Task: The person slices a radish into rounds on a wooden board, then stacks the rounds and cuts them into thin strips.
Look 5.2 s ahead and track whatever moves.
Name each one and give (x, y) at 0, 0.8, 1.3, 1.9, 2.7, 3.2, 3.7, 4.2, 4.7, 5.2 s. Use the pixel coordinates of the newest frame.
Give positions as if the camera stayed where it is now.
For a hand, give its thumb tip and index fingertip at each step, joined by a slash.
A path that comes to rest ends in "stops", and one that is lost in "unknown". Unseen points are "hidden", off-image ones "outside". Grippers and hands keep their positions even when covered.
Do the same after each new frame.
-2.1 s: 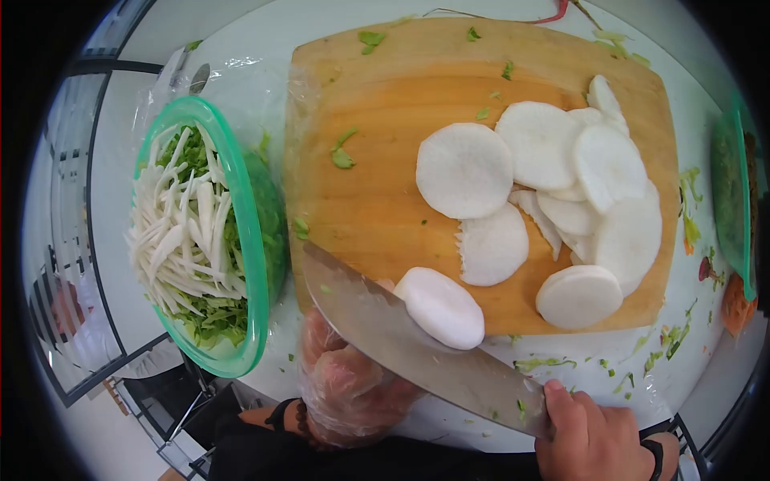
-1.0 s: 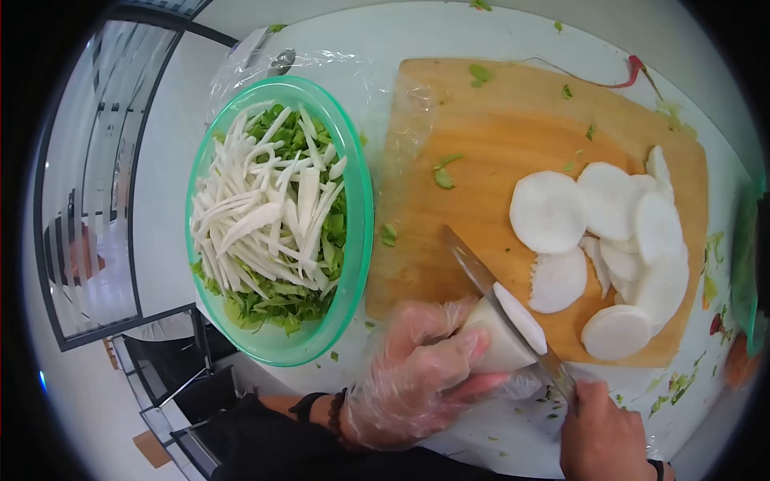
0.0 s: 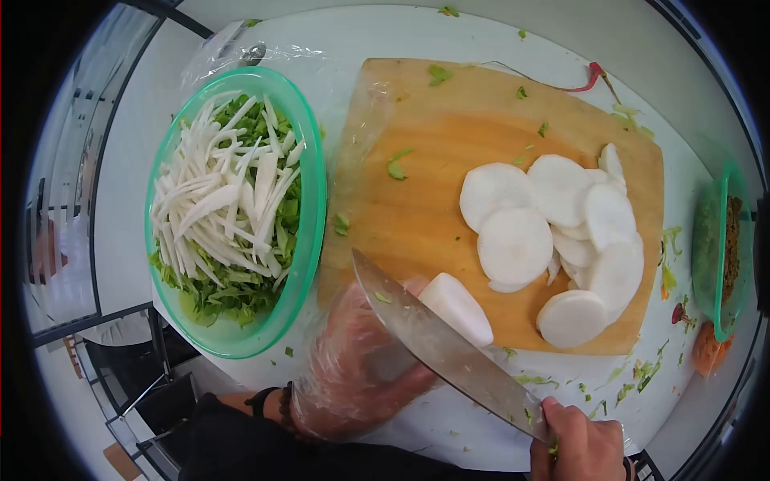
kitchen knife with green handle: (457, 358) (456, 365) (445, 360) (447, 363) (448, 366) (461, 384) (430, 361) (435, 358) (428, 354) (419, 287)
peeled white radish chunk: (451, 313) (453, 315) (451, 315) (452, 314) (457, 307) (453, 319) (447, 316) (440, 316) (432, 314) (435, 336)
left hand: (438, 356)/(441, 314) (405, 321)/(436, 277) (437, 357)/(423, 286) (438, 378)/(431, 283) (446, 393)/(469, 289) (447, 359)/(466, 321) (443, 351)/(448, 295) (438, 358)/(430, 288) (440, 346)/(426, 300) (420, 345)/(447, 332)
right hand: (540, 433)/(542, 401) (548, 429)/(546, 397) (535, 432)/(535, 392) (542, 435)/(541, 395) (548, 435)/(545, 396) (548, 442)/(547, 409) (542, 422)/(537, 398) (541, 414)/(539, 404) (536, 409)/(535, 390) (512, 378)/(516, 355)

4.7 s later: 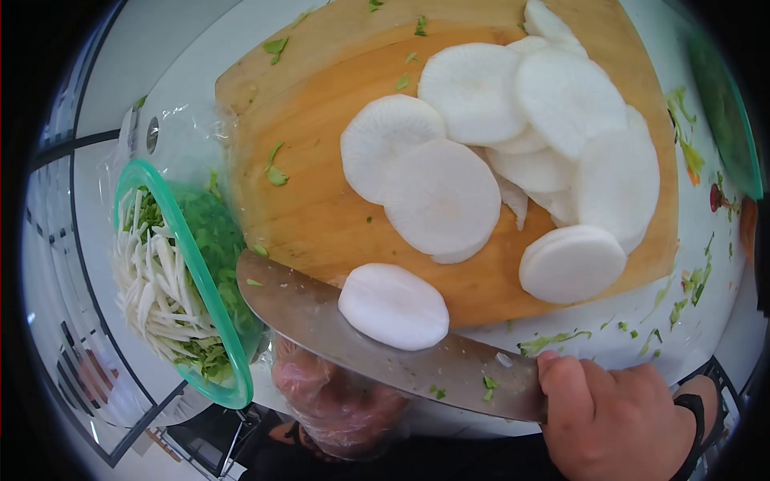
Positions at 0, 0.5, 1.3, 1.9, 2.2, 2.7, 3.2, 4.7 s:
kitchen knife with green handle: (397, 358) (368, 283) (410, 370) (441, 381) (424, 371) (401, 353) (388, 325) (558, 194)
peeled white radish chunk: (385, 313) (385, 344) (385, 317) (392, 320) (398, 315) (387, 315) hidden (391, 326)
round white radish slice: (393, 307) (412, 299) (461, 198) stops
left hand: (410, 344)/(371, 300) (364, 364)/(404, 332) (344, 317)/(389, 280) (348, 318)/(382, 266) (340, 309)/(376, 255) (369, 358)/(358, 276) (348, 361)/(385, 280) (364, 340)/(358, 300)
right hand: (552, 391)/(544, 370) (511, 360)/(504, 335) (555, 420)/(549, 388) (570, 423)/(563, 392) (565, 417)/(554, 383) (539, 410)/(535, 380) (524, 393)/(525, 367) (600, 375)/(602, 304)

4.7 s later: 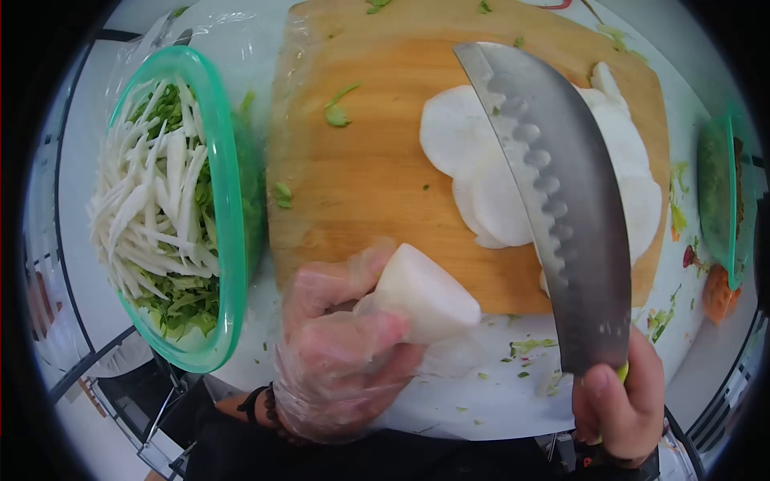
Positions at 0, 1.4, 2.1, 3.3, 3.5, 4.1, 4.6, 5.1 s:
kitchen knife with green handle: (577, 216) (438, 370) (450, 374) (418, 346) (408, 329) (425, 297) (455, 306) (442, 323)
peeled white radish chunk: (423, 298) (429, 290) (435, 292) (422, 297) (417, 304) (405, 324) (410, 282) (420, 267)
round white radish slice: hidden hidden hidden (427, 295) (428, 294) (462, 243) (509, 183) (509, 183)
left hand: (389, 311)/(394, 266) (375, 348)/(440, 296) (365, 358)/(448, 307) (349, 325)/(419, 249) (360, 324)/(424, 257) (391, 341)/(426, 291) (403, 322)/(405, 296) (416, 320)/(414, 271)
right hand: (596, 369)/(592, 316) (553, 427)/(560, 395) (557, 427)/(564, 397) (539, 398)/(547, 375) (531, 392)/(537, 354) (530, 369)/(538, 339) (553, 407)/(568, 400) (549, 407)/(559, 403)

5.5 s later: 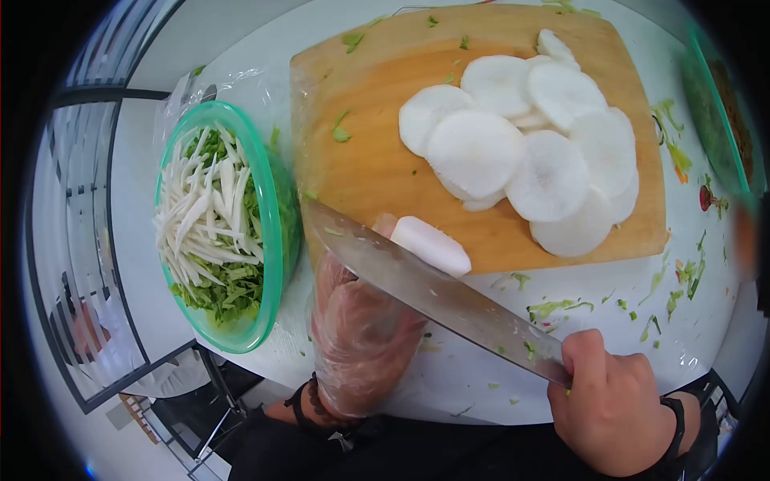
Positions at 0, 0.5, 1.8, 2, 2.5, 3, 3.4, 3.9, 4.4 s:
kitchen knife with green handle: (445, 298) (446, 283) (714, 199) (714, 223) (721, 190) (692, 169) (684, 167) (679, 165) (665, 165)
peeled white radish chunk: (428, 247) (417, 252) (391, 206) (399, 213) stops
thin white radish slice: hidden (434, 243) (492, 178) (492, 178) (466, 274) (405, 334) (419, 319) (412, 318) (386, 384)
left hand: (435, 281)/(419, 225) (415, 293)/(403, 270) (423, 256)/(379, 206) (461, 268)/(445, 214) (405, 310)/(365, 281) (387, 365)/(371, 334) (401, 356)/(383, 316) (392, 356)/(399, 320) (333, 429)/(401, 304)
right hand: (560, 386)/(569, 365) (553, 357)/(563, 340) (699, 288)/(686, 245) (688, 312)/(680, 296) (694, 298)/(685, 270) (680, 284)/(671, 239) (675, 279)/(665, 243) (671, 281)/(663, 242) (663, 276)/(658, 230)

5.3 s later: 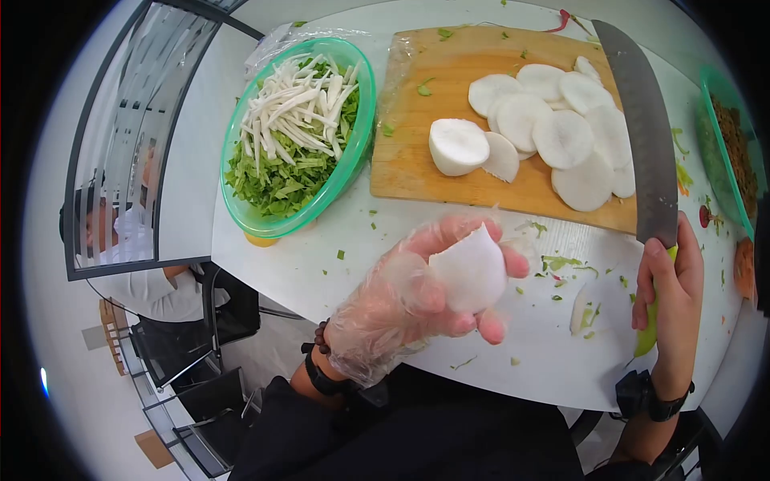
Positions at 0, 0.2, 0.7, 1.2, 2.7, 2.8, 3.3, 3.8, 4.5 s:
kitchen knife with green handle: (651, 154) (651, 154) (650, 155) (653, 153) (575, 177) (595, 155) (617, 142) (565, 154) (571, 149)
peeled white radish chunk: (458, 147) (458, 147) (458, 147) (458, 147) (432, 147) (450, 145) (494, 147) (502, 156) (484, 135)
pile of white radish rounds: (563, 124) (563, 124) (563, 124) (563, 124) (578, 122) (596, 111) stops
round white radish slice: (563, 138) (563, 138) (563, 138) (563, 138) (579, 122) (600, 110) (617, 109) stops
thin white radish slice: (470, 271) (465, 267) (456, 248) (500, 255) hidden hidden hidden hidden hidden
left hand: (439, 291)/(487, 211) (450, 274)/(487, 216) (444, 247)/(469, 234) (500, 254)/(499, 230) (458, 189)/(402, 110) (473, 191)/(427, 108) (504, 180)/(502, 104) (502, 186)/(499, 120) (502, 173)/(477, 101)
right hand: (653, 234)/(648, 227) (651, 236)/(647, 228) (651, 235)/(646, 227) (654, 235)/(654, 235) (638, 280)/(611, 228) (652, 263)/(626, 211) (651, 279)/(639, 208) (609, 306)/(612, 229) (614, 301)/(613, 231)

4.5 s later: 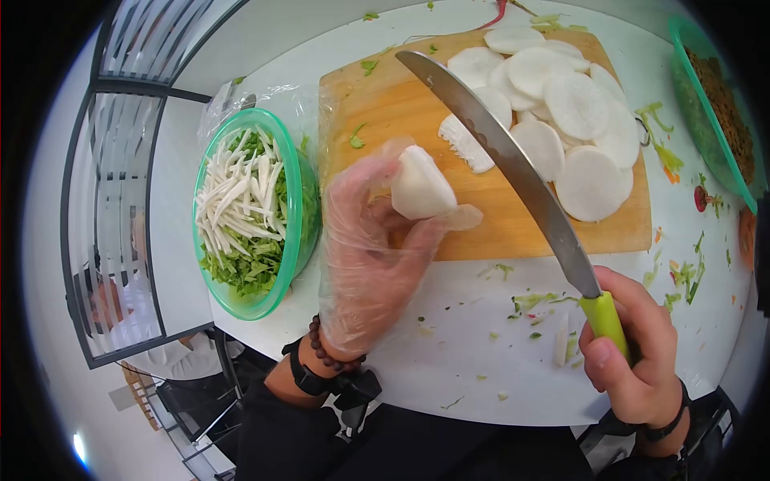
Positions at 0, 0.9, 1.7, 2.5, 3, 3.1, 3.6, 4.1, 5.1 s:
kitchen knife with green handle: (523, 180) (480, 224) (481, 250) (480, 247) (484, 256) (488, 255) (464, 248) (469, 245) (473, 255)
peeled white radish chunk: (421, 185) (442, 205) (441, 210) (442, 210) (447, 212) (450, 214) (444, 208) (439, 203) (431, 217)
left hand: (447, 227)/(397, 159) (444, 244)/(418, 203) (438, 251)/(423, 213) (429, 246)/(424, 203) (430, 246)/(432, 210) (432, 246)/(435, 212) (442, 237)/(427, 216) (444, 234)/(422, 211) (437, 238)/(418, 206)
right hand: (588, 350)/(583, 271) (571, 371)/(560, 295) (575, 372)/(561, 297) (570, 375)/(556, 296) (572, 380)/(562, 313) (573, 383)/(563, 311) (552, 375)/(539, 305) (553, 378)/(550, 299) (534, 374)/(554, 334)

